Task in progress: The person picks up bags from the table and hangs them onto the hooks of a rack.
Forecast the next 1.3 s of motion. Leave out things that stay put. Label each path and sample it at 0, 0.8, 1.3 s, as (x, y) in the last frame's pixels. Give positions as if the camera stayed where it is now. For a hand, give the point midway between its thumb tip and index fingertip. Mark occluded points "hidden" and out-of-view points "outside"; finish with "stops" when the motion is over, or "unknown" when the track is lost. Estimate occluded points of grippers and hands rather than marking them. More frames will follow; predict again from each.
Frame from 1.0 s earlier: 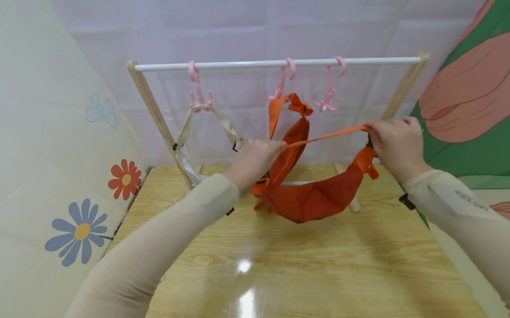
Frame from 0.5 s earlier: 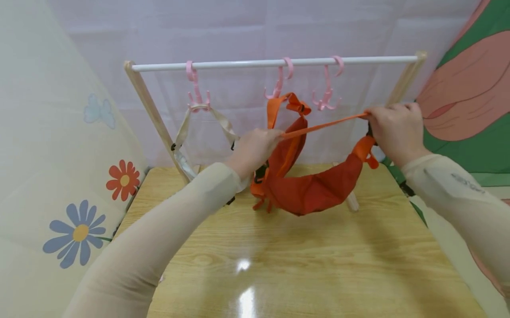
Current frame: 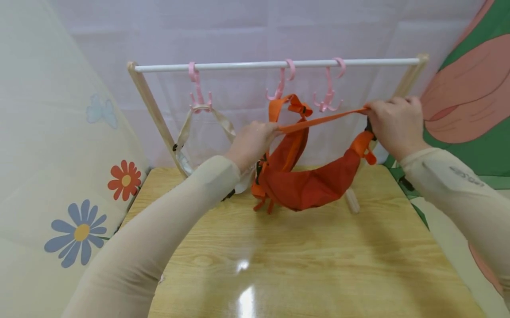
red waist bag with orange strap: (312, 185) (307, 174) (303, 170)
left hand: (285, 131) (282, 116) (273, 109)
right hand: (372, 104) (368, 89) (360, 85)

